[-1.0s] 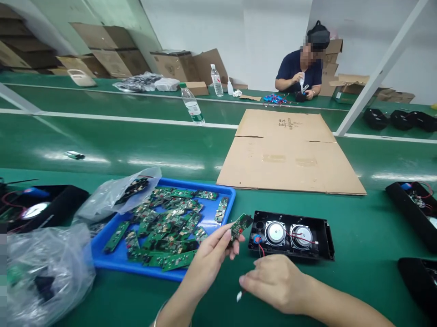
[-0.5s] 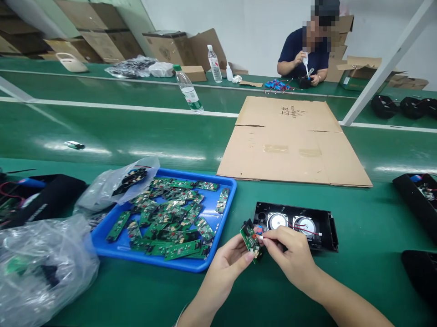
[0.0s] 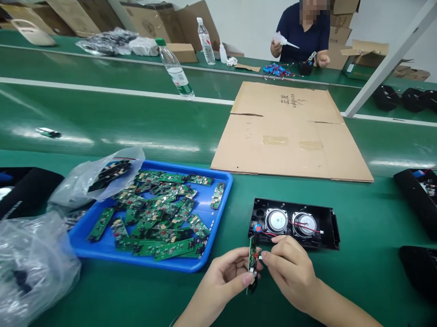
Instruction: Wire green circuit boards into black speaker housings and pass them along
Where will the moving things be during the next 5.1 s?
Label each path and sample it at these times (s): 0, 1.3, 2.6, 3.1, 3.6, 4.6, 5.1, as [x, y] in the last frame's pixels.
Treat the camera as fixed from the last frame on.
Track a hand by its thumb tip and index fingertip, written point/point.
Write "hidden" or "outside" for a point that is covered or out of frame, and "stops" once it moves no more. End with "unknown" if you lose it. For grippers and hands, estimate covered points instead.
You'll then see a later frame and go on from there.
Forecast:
green circuit board: [252, 262] [254, 256] [276, 266] [278, 234] [269, 229] [270, 224] [269, 223]
left hand: [255, 274]/[261, 251] [256, 268]/[263, 250] [286, 280]/[275, 256] [291, 237]/[274, 228] [281, 230]/[264, 221] [275, 231]/[275, 218] [275, 227]/[275, 215]

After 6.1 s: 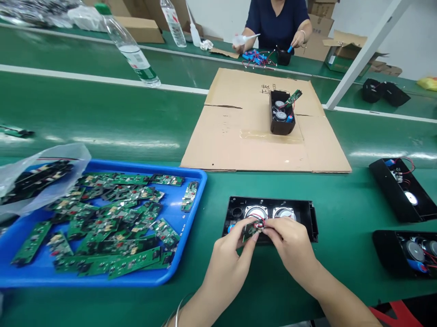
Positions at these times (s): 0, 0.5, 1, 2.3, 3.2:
left hand: [256, 232]/[260, 221] [259, 235]/[263, 228] [256, 232]/[252, 220] [255, 229]/[256, 215] [254, 236]/[261, 231]
right hand: [266, 224]/[260, 230] [264, 224]/[265, 232] [285, 220]/[284, 216] [270, 222]/[268, 231] [261, 227]/[266, 233]

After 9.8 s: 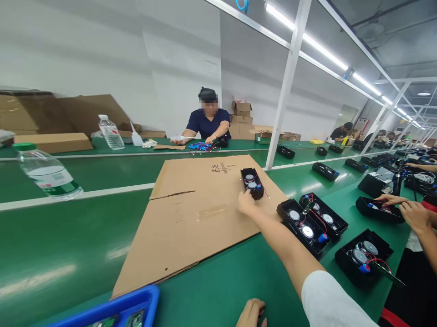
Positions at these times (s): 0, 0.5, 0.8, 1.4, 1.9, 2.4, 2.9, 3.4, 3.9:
black speaker housing: [252, 183] [239, 213] [237, 214] [241, 258] [257, 293] [254, 290] stops
green circuit board: hidden hidden hidden outside outside outside [140, 320] outside outside
right hand: [233, 203]/[237, 197] [251, 222]/[239, 218] [248, 223]/[243, 218] [229, 287]/[230, 292] outside outside outside [213, 324]/outside outside

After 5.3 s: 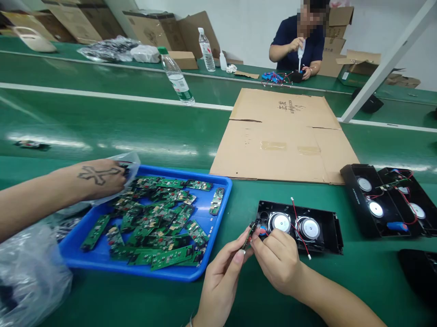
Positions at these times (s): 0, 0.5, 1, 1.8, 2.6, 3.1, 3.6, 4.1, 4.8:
green circuit board: [251, 234] [277, 260] [301, 233] [303, 228] [298, 231] [287, 230] [289, 224] [303, 222] [305, 226]
left hand: [240, 249]/[248, 236] [273, 272]/[269, 254] [286, 244]/[286, 229] [285, 241]/[288, 226] [285, 240]/[291, 230] [282, 238]/[287, 229] [281, 231]/[279, 221] [287, 232]/[287, 221] [289, 234]/[295, 231]
right hand: [257, 246]/[246, 242] [311, 251]/[302, 250] [297, 231]/[293, 236] [296, 233]/[292, 241] [295, 231]/[290, 236] [289, 229]/[291, 221] [300, 219]/[293, 221] [298, 229]/[290, 235] [294, 229]/[296, 231]

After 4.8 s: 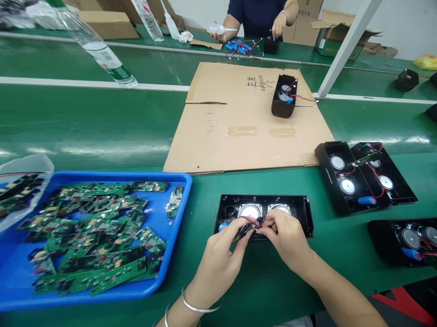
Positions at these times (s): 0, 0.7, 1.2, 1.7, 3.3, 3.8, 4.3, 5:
black speaker housing: [264, 216] [261, 219] [257, 224] outside outside hidden hidden hidden
black speaker housing: [285, 95] [285, 95] [285, 95] [285, 95] [256, 185] [272, 218] stops
green circuit board: [173, 202] [173, 202] [173, 202] [173, 202] [173, 202] [173, 202] [174, 198] [212, 245]
left hand: [250, 231]/[258, 225] [252, 236]/[246, 223] unknown
right hand: [259, 223]/[262, 225] [275, 233]/[277, 197] [265, 261]/[266, 208] outside unknown

